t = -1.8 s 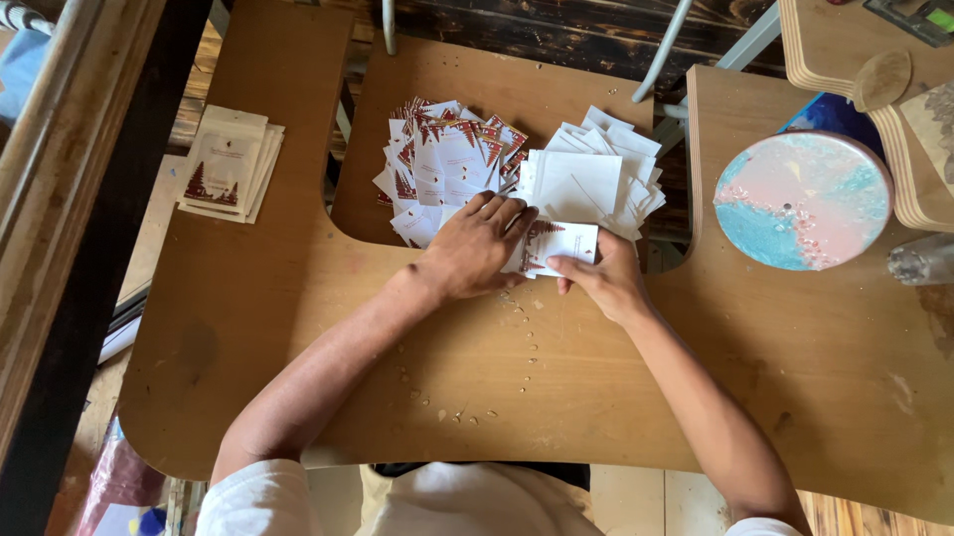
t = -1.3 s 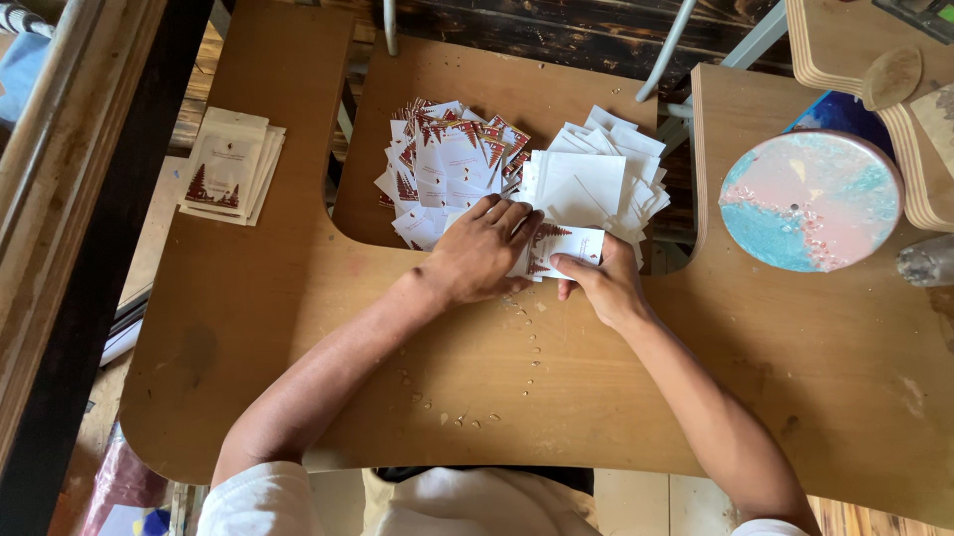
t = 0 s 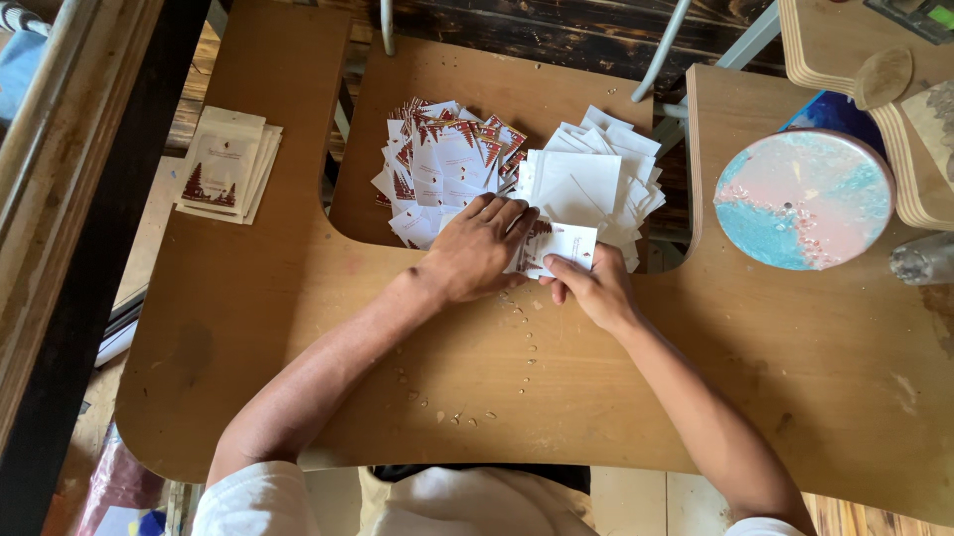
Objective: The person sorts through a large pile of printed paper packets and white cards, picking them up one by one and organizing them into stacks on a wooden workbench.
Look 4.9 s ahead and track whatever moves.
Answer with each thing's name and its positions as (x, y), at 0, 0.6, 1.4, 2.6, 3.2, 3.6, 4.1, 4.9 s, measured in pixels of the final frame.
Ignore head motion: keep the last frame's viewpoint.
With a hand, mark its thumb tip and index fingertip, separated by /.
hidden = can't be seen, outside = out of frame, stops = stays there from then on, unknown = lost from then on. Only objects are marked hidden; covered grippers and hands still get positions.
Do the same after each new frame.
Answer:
printed card with red trees: (558, 249) (558, 248) (548, 254) (548, 248) (547, 249) (533, 241) (535, 255) (522, 285)
white pouch with clear front: (519, 250) (522, 248) (536, 251) (534, 242) (544, 247) (533, 241) (541, 258) (528, 277)
left hand: (522, 279)/(530, 217) (531, 281)/(536, 216) (541, 287)/(548, 223) (528, 240)/(516, 257) (516, 249)/(513, 261) (524, 231)/(520, 237) (544, 248)/(538, 252) (513, 230)/(527, 246)
right hand: (543, 260)/(543, 284) (543, 258)/(545, 278) (551, 255)/(554, 257) (554, 254)/(558, 259) (557, 252)/(561, 258) (555, 253)/(558, 256) (540, 262)/(553, 262) (564, 249)/(559, 254)

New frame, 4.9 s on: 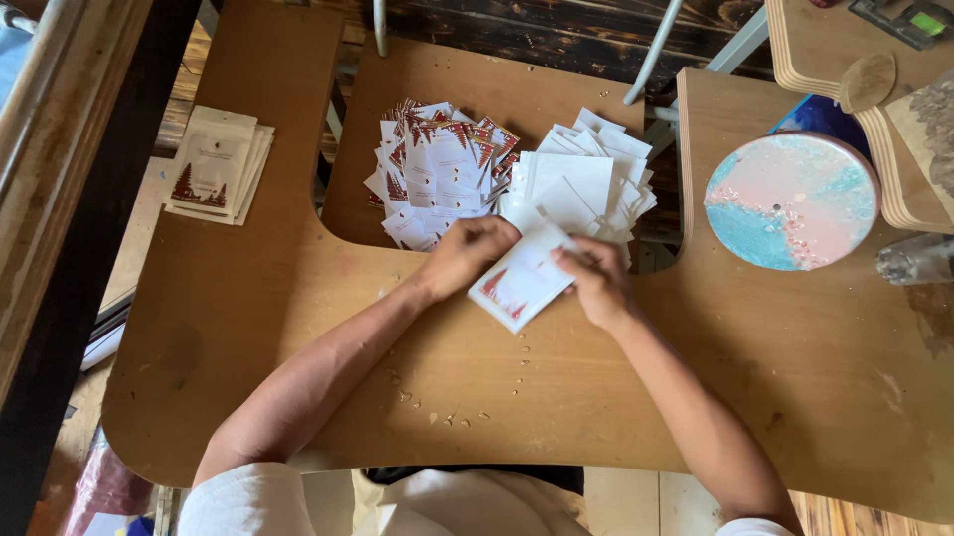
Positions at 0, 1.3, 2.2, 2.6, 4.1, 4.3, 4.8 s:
printed card with red trees: (517, 283) (523, 286) (490, 241) (303, 177) hidden (210, 164) (210, 164)
white pouch with clear front: (523, 275) (526, 278) (492, 235) (307, 170) (223, 154) (213, 158) (213, 158)
left hand: (508, 229)/(521, 244) (514, 241)/(514, 243) (465, 200)/(467, 202) (278, 137)/(285, 125) (279, 141)/(208, 91) (373, 155)/(331, 96) (518, 228)/(522, 186)
right hand: (559, 247)/(553, 252) (556, 252)/(568, 266) (558, 247)/(555, 255) (559, 248)/(555, 256) (560, 245)/(556, 248) (547, 239)/(555, 222) (545, 243)/(554, 223)

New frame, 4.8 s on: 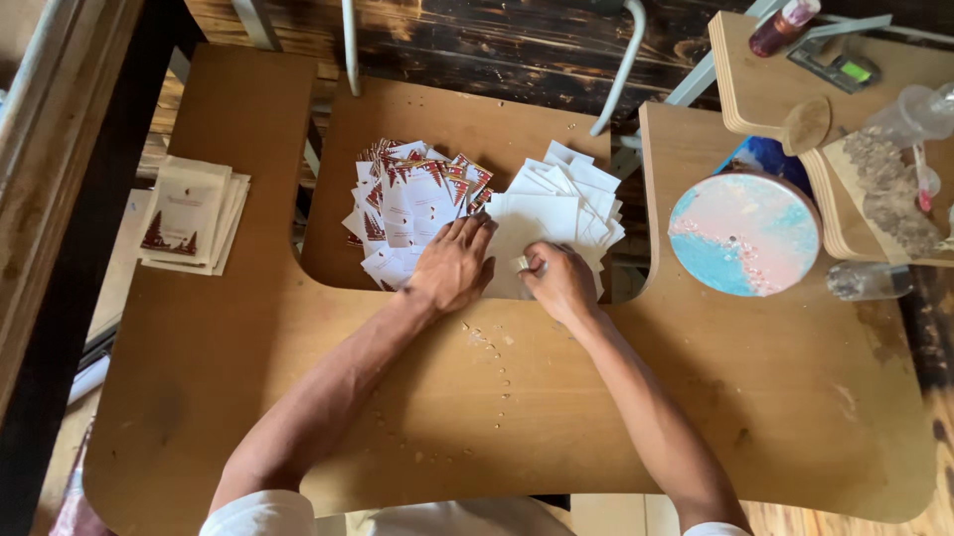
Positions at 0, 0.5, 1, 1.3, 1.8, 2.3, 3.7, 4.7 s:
white pouch with clear front: (510, 272) (526, 266) (536, 216) (545, 219) (524, 251) (517, 251) (513, 253) (510, 292)
left hand: (493, 266)/(495, 225) (485, 248)/(485, 223) (489, 241)/(495, 247) (504, 256)/(506, 253) (520, 291)/(519, 265) (527, 300)/(522, 289) (518, 289)/(514, 285) (524, 318)/(533, 276)
right hand: (521, 277)/(528, 257) (561, 249)/(558, 245) (585, 245)/(585, 230) (534, 279)/(532, 259) (546, 270)/(541, 288) (533, 276)/(540, 294) (527, 286)/(531, 285) (524, 304)/(530, 306)

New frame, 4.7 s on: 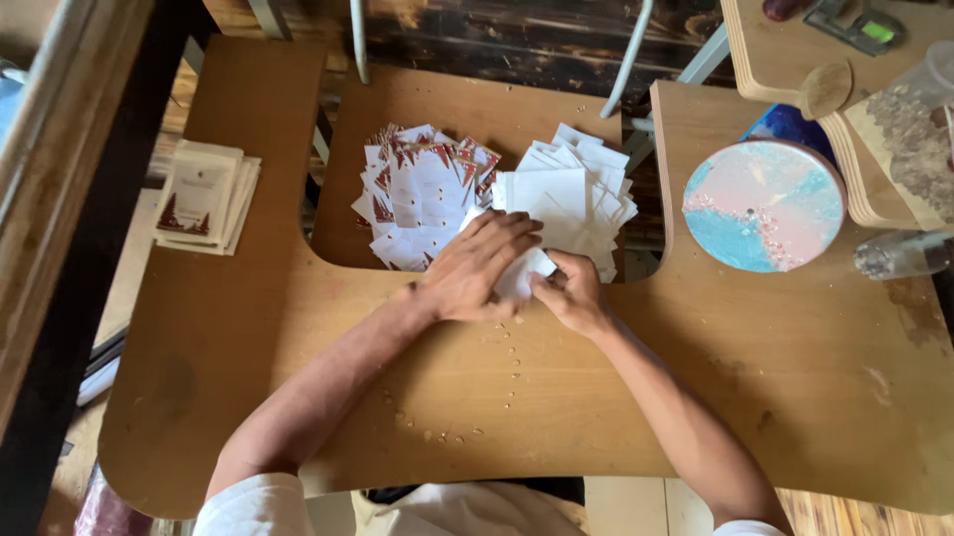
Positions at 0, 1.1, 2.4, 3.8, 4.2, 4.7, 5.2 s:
printed card with red trees: hidden (424, 160) (551, 203) (551, 261) (546, 267) (545, 262) (545, 258)
left hand: (529, 288)/(538, 245) (520, 306)/(511, 253) (523, 305)/(518, 251) (515, 285)/(515, 220) (515, 294)/(517, 233) (515, 293)/(516, 232) (518, 288)/(518, 225)
right hand: (530, 280)/(537, 281) (401, 169)/(437, 144) (534, 228)/(560, 174) (543, 289)/(552, 236) (539, 295)/(546, 240) (540, 285)/(550, 233) (557, 276)/(578, 225)

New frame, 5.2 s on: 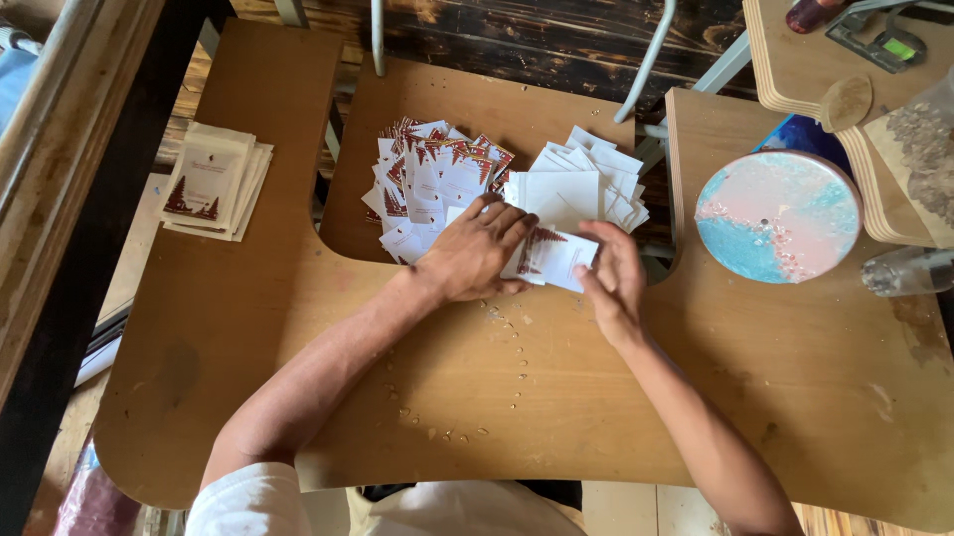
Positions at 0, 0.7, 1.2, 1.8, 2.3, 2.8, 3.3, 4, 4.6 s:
white pouch with clear front: (513, 253) (532, 261) (535, 250) (538, 255) (540, 268) (544, 267) (543, 277) (543, 244) (530, 329)
printed card with red trees: (558, 258) (554, 266) (555, 258) (551, 265) (546, 269) (544, 267) (537, 274) (531, 244) (524, 336)
left hand: (529, 287)/(532, 224) (539, 297)/(542, 233) (527, 230)/(499, 189) (518, 249)/(513, 247) (520, 267)/(513, 262) (528, 267)/(525, 262) (522, 276)/(514, 278) (529, 258)/(533, 258) (541, 286)/(529, 297)
right hand: (569, 277)/(593, 226) (568, 269)/(571, 285) (568, 269)/(567, 271) (559, 278)/(565, 283) (555, 280)/(560, 286) (563, 277)/(563, 282) (552, 282)/(562, 288) (603, 242)/(575, 260) (540, 294)/(561, 312)

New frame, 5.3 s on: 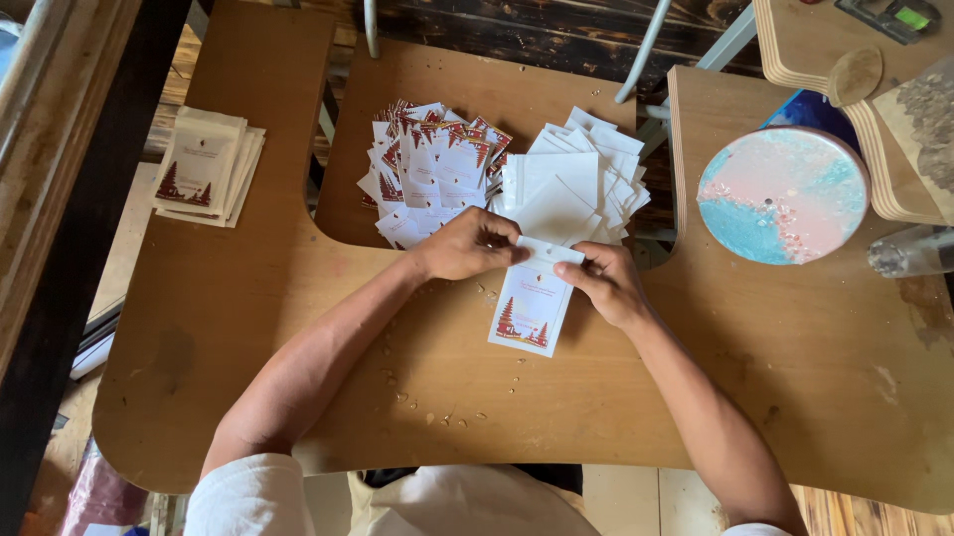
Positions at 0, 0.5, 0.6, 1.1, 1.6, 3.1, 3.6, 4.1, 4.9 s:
white pouch with clear front: (534, 298) (520, 280) (507, 259) (223, 158) (200, 153) stops
printed card with red trees: (531, 307) (516, 289) (505, 267) (214, 169) hidden (203, 165) stops
white pouch with clear front: (553, 211) (553, 211) (553, 211) (553, 211) (553, 211) (553, 211) (552, 225) (565, 220) (570, 238)
left hand: (524, 256)/(513, 264) (504, 243)/(496, 247) (482, 226)/(475, 235) (202, 124)/(210, 120) (253, 181)/(183, 131) unknown
right hand: (556, 267)/(573, 281) (563, 263)/(562, 275) (563, 258)/(560, 270) (566, 257)/(560, 265) (569, 256)/(562, 259) (574, 228)/(593, 198) (574, 236)/(591, 213) (601, 217)/(609, 217) (602, 223)/(600, 227)

